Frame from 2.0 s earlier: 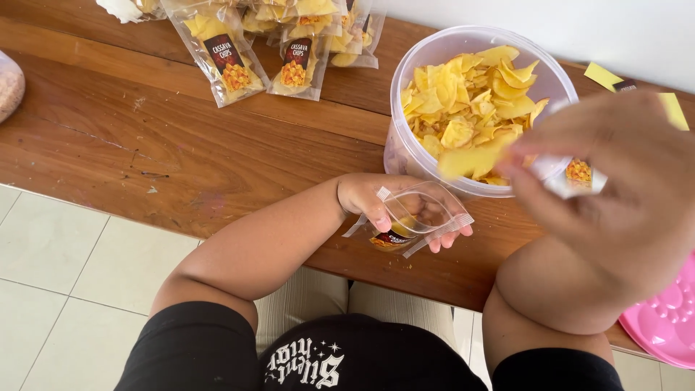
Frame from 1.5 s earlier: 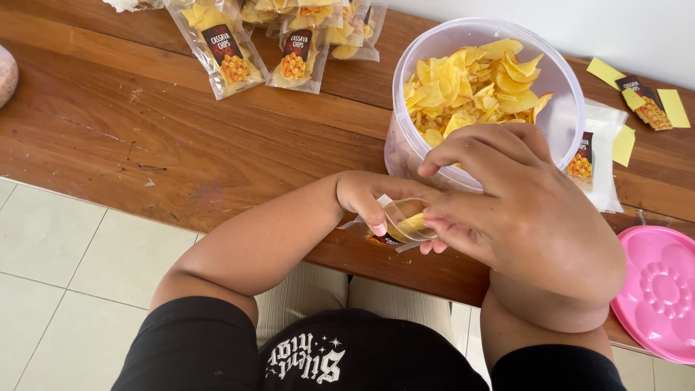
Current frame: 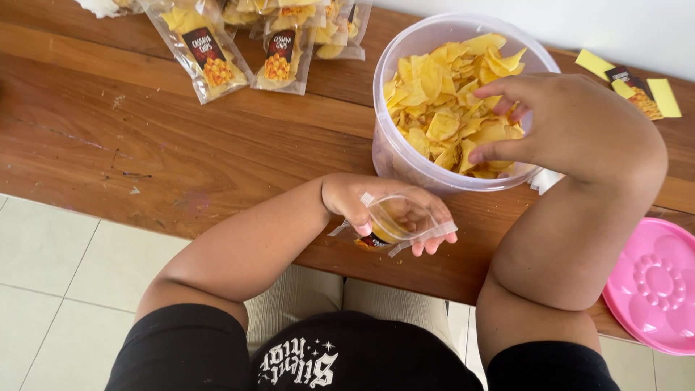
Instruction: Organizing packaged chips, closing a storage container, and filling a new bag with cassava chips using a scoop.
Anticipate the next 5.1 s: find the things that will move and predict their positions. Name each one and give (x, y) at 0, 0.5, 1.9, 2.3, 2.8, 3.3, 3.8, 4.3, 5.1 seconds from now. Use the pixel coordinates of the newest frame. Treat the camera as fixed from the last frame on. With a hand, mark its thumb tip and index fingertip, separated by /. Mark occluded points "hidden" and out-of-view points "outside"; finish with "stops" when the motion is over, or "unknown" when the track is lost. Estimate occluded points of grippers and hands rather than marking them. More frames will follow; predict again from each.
clear zip bag with cassava chips: (391, 226) (387, 224) (390, 219) (388, 219) (380, 219) (378, 221) (373, 229) (386, 227) (384, 223)
oval yellow cassava chip: hidden hidden (457, 94) (474, 104) (385, 211) (383, 213) hidden hidden hidden
left hand: (369, 234)/(449, 226) (367, 232)/(447, 221) (375, 225)/(446, 202) (376, 230)/(446, 209) (368, 226)/(436, 213) (372, 228)/(431, 216) (366, 233)/(429, 199) (368, 231)/(447, 223) (369, 237)/(446, 223)
right hand: (474, 158)/(477, 98) (461, 133)/(457, 124) (445, 114)/(481, 84) (463, 99)/(482, 87) (406, 192)/(412, 177) (396, 276)/(409, 223) (356, 299)/(383, 239) (509, 91)/(508, 44) (478, 119)/(473, 81)

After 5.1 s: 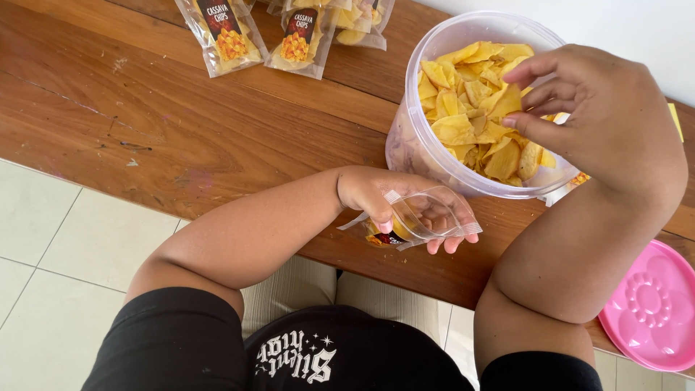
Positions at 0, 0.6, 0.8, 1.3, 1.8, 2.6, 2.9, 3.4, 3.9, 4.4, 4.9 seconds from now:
clear zip bag with cassava chips: (406, 220) (400, 215) (399, 214) (401, 213) (393, 217) (405, 225) (401, 220) (400, 212) (393, 213) stops
curled yellow cassava chip: (506, 103) (439, 177) (436, 180) (448, 199) (413, 213) hidden hidden hidden hidden hidden hidden
broad yellow cassava chip: hidden hidden hidden hidden hidden hidden hidden (482, 123) (433, 189) (416, 199) (411, 205)
left hand: (391, 234)/(470, 226) (393, 216)/(460, 216) (389, 216)/(458, 217) (388, 220)/(468, 216) (388, 229)/(435, 229) (384, 235)/(461, 241) (385, 226)/(467, 225) (387, 222)/(468, 219) (389, 218)/(453, 219) (390, 227)/(441, 228) (388, 224)/(435, 225)
right hand: (510, 122)/(511, 82) (439, 190)/(472, 184) (434, 190)/(472, 184) (471, 181)/(462, 176) (433, 206)/(425, 212) (487, 149)/(475, 151) (518, 99)/(508, 90) (512, 110)/(529, 113) (463, 182)/(468, 196) (436, 204)/(445, 229) (420, 202)/(432, 201)

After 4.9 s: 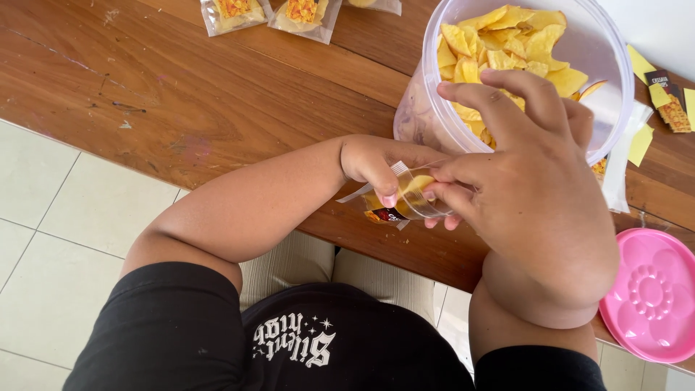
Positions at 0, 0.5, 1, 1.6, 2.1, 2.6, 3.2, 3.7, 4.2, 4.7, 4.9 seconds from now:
clear zip bag with cassava chips: (400, 200) (402, 203) (404, 208) (399, 212) (401, 209) (400, 211) (396, 221) (395, 229) (390, 229) (413, 218) (417, 213)
broad yellow cassava chip: (418, 188) (421, 190) (423, 205) hidden hidden hidden hidden hidden hidden hidden hidden
left hand: (392, 207)/(442, 210) (395, 210)/(450, 213) (398, 219)/(470, 231) (391, 218)/(459, 226) (397, 223)/(453, 226) (403, 221)/(461, 229) (386, 228)/(443, 252) (393, 234)/(451, 246) (375, 228)/(434, 236) (397, 221)/(474, 230) (399, 207)/(477, 219)
right hand: (428, 185)/(441, 185) (440, 171)/(445, 177) (450, 165)/(457, 199) (418, 202)/(415, 215) (437, 206)/(425, 217) (439, 205)/(415, 213) (408, 226)/(412, 227) (412, 243)/(434, 251) (415, 239)/(425, 252) (464, 172)/(443, 170) (481, 113)/(507, 32)

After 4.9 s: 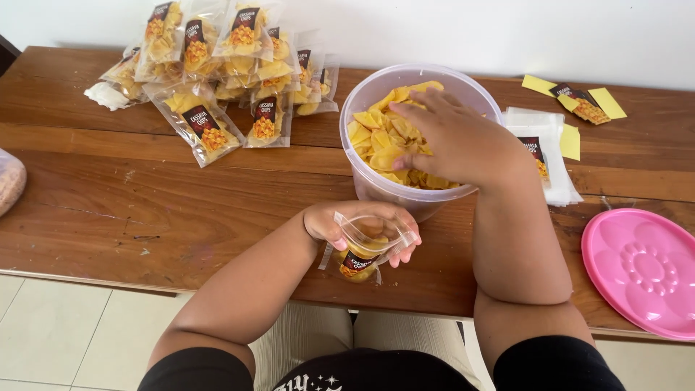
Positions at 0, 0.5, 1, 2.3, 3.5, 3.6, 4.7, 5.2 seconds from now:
clear zip bag with cassava chips: (363, 250) (362, 248) (362, 247) (357, 242) (389, 248) (391, 249) (370, 188) (367, 181)
small bunch of cassava chips: hidden hidden hidden hidden (423, 221) (426, 224) (367, 189) hidden
left hand: (344, 248)/(415, 241) (339, 250)/(417, 238) (339, 249)/(416, 237) (339, 242)/(414, 232) (376, 269)/(442, 250) (376, 270)/(437, 251) (371, 230)/(394, 172) (379, 207)/(398, 175)
right hand: (395, 164)/(395, 107) (407, 175)/(409, 154) (410, 147)/(404, 116) (407, 157)/(388, 112) (437, 244)/(424, 209) (439, 245)/(423, 214) (412, 186)/(414, 189) (393, 231)/(403, 188)

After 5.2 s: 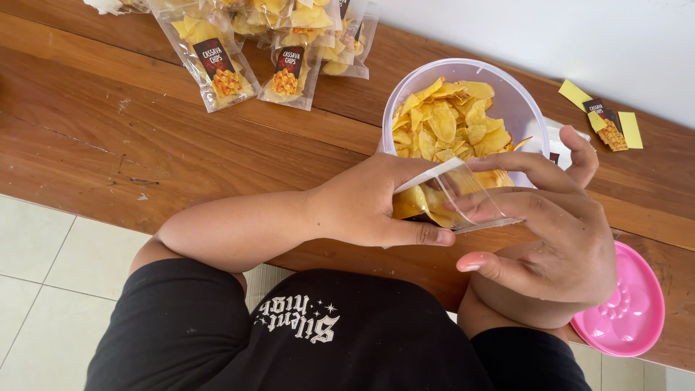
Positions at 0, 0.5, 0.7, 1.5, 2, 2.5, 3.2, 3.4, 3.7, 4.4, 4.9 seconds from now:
clear zip bag with cassava chips: (437, 201) (434, 201) (434, 204) (436, 204) (437, 200) (434, 205) (433, 208) (433, 210) (435, 205) (419, 188) (324, 83)
left hand: (452, 240)/(470, 201) (452, 231)/(465, 198) (449, 241)/(459, 213) (454, 232)/(461, 209) (463, 231)/(464, 153) (442, 190)/(442, 174) (433, 189)/(436, 185) (431, 190)/(435, 189) (429, 178)/(424, 167) (406, 142)/(412, 133) outside
right hand: (456, 262)/(473, 218) (452, 261)/(468, 219) (445, 275)/(471, 230) (434, 254)/(458, 210) (466, 211)/(492, 139) (457, 188)/(470, 180) (455, 193)/(453, 188) (456, 193)/(453, 189) (462, 182)/(467, 180) (421, 220)/(435, 159) (326, 166)/(378, 84)

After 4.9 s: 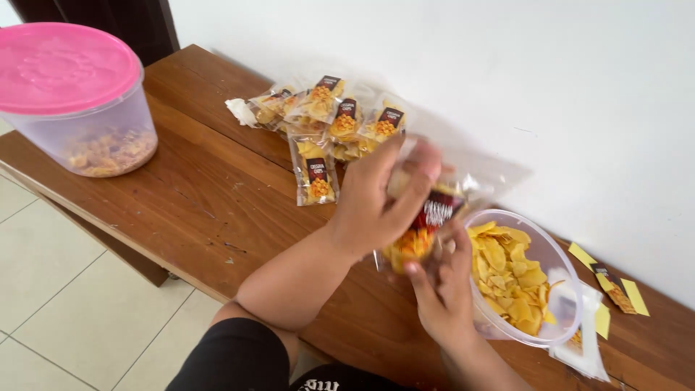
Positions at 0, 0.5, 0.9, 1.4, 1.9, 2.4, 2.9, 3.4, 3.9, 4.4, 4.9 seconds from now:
clear zip bag with cassava chips: (430, 212) (378, 83) (366, 100) (373, 111) stops
empty labeled clear zip bag: (579, 331) (579, 331) (579, 331) (579, 331) (579, 331) (559, 313) (618, 314) (539, 280) (554, 303) (553, 307) (543, 320)
left hand: (432, 168)/(441, 150) (349, 111)/(344, 88) (341, 115)/(335, 95) (482, 222)/(489, 188) outside (545, 370)/(540, 355) outside (534, 346)/(558, 172) (577, 319)/(613, 266) (571, 318)/(617, 270) (543, 308)/(618, 279)
right hand: (409, 267)/(455, 219) (379, 107)/(397, 97) (363, 106)/(385, 108) (501, 207)/(504, 190) (603, 333)/(616, 340) (553, 336)/(582, 349) (637, 350)/(638, 351) (561, 265)/(562, 261) (551, 311)/(557, 278) (563, 320)/(546, 277) (545, 293)/(523, 310)

